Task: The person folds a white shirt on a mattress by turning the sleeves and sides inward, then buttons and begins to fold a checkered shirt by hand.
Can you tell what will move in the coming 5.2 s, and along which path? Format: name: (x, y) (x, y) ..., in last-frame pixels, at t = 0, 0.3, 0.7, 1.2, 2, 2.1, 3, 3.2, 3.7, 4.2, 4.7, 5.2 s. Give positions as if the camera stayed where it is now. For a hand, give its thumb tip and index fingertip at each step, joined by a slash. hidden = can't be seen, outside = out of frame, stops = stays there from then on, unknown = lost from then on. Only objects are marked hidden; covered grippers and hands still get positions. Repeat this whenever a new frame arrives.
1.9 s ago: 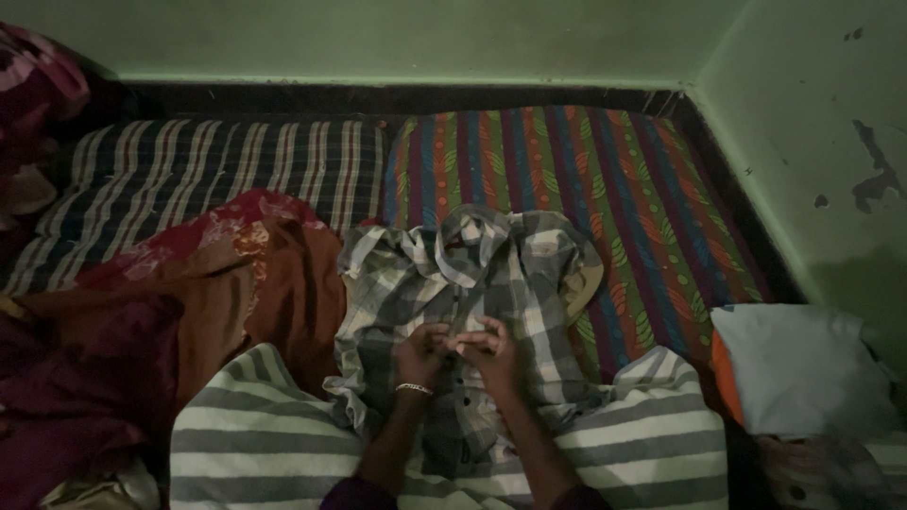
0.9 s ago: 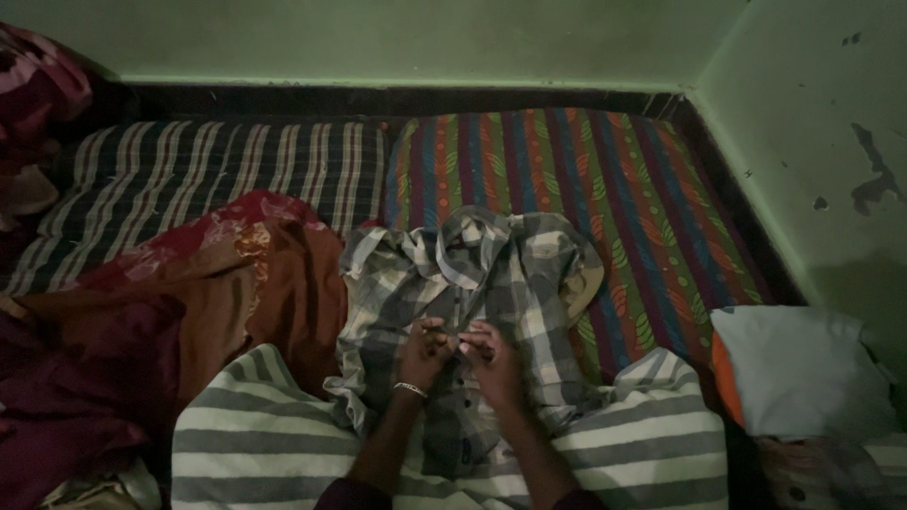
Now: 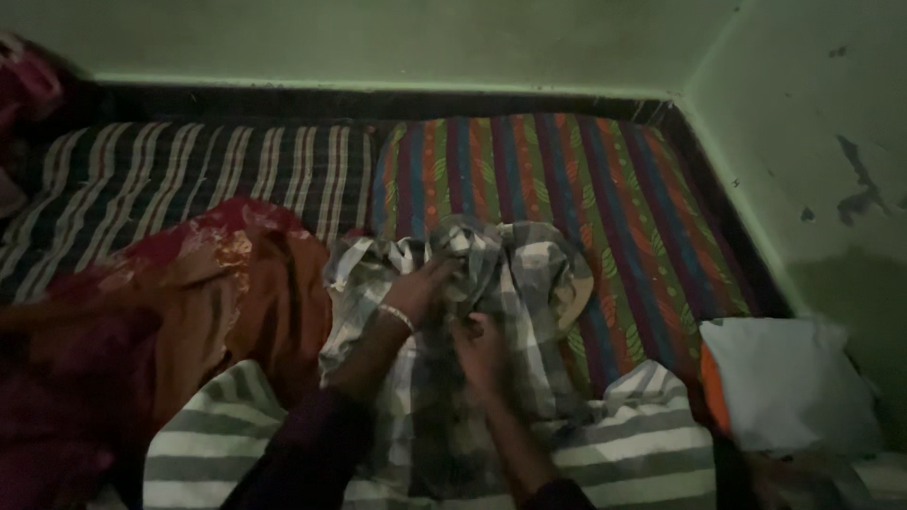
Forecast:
grey and white checkered shirt: (453, 340) (446, 333) (444, 330) (444, 331) (451, 353) (453, 364) stops
left hand: (442, 292)/(454, 257) (411, 226)/(411, 198) (420, 266)/(411, 207) (393, 326)/(385, 294) (373, 369)/(362, 363) (377, 375)/(351, 361) (421, 366)/(420, 359) (422, 366)/(423, 361) (436, 361)/(432, 360) (444, 362)/(442, 355) (441, 364)/(437, 347) (440, 365)/(435, 345)
right hand: (452, 322)/(468, 318) (455, 321)/(468, 304) (446, 321)/(459, 293) (454, 329)/(456, 316) (559, 369)/(562, 346) (568, 389)/(571, 362) (428, 363)/(452, 362) (443, 360)/(452, 366) (459, 357)/(462, 344) (466, 366)/(465, 347) stops

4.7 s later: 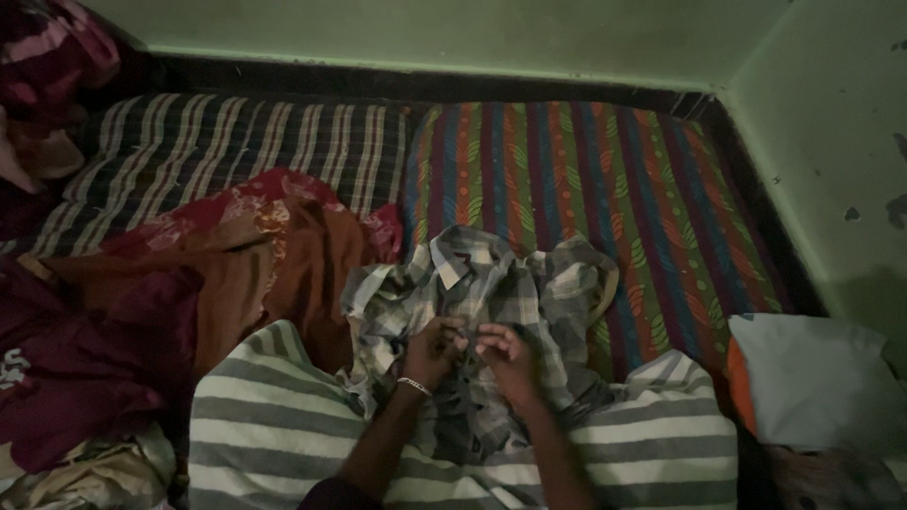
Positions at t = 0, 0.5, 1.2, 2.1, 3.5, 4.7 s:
left hand: (463, 343)/(459, 327) (462, 344)/(458, 324) (466, 350)/(455, 334) (452, 301)/(452, 288) (446, 341)/(452, 339) (453, 344)/(448, 325)
right hand: (480, 349)/(483, 329) (481, 345)/(487, 325) (467, 348)/(473, 334) (490, 307)/(490, 309) (477, 341)/(477, 345) (477, 343)/(471, 347)

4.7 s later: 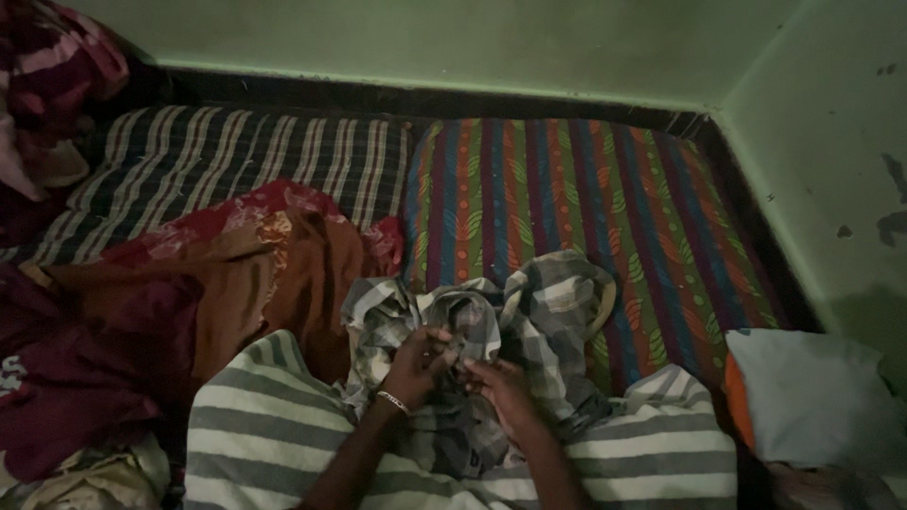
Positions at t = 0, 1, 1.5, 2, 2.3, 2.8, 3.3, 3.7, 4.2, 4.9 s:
left hand: (449, 358)/(444, 338) (448, 363)/(439, 342) (445, 357)/(444, 341) (454, 365)/(444, 357) (454, 365)/(443, 361) (446, 368)/(439, 357) (443, 365)/(443, 354) (449, 363)/(451, 345) (444, 367)/(443, 343) (430, 294)/(439, 268)
right hand: (473, 358)/(467, 362) (455, 375)/(467, 375) (456, 374)/(465, 356) (460, 376)/(464, 361) (460, 376)/(467, 361) (470, 390)/(471, 361) (495, 412)/(490, 394) (461, 388)/(458, 373) (464, 385)/(467, 371) (525, 310)/(518, 281)

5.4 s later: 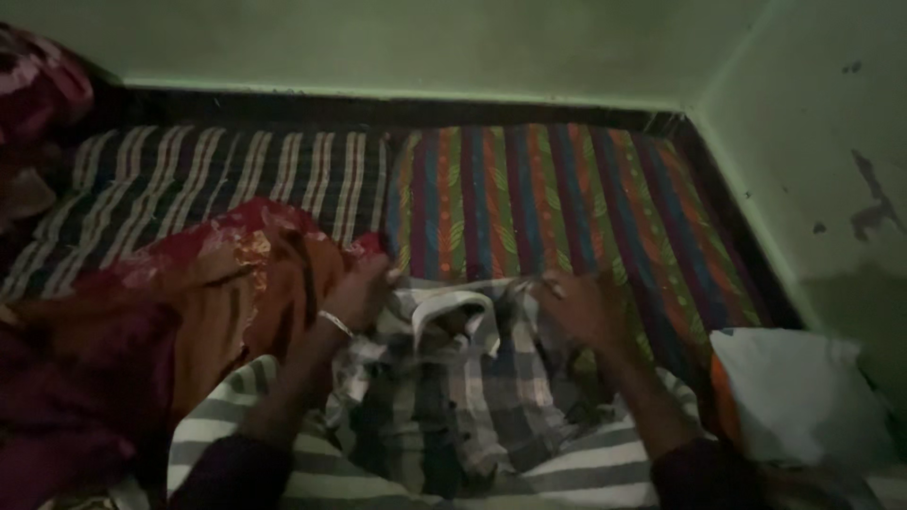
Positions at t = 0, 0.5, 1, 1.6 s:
grey and white checkered shirt: (462, 380) (476, 381) (485, 368) (490, 366)
left hand: (395, 281)/(391, 276) (411, 349)/(401, 285) (361, 280)/(361, 264) (505, 325)/(506, 282)
right hand: (537, 292)/(547, 296) (572, 262)/(587, 292) (622, 284)/(608, 283) (537, 260)/(518, 271)

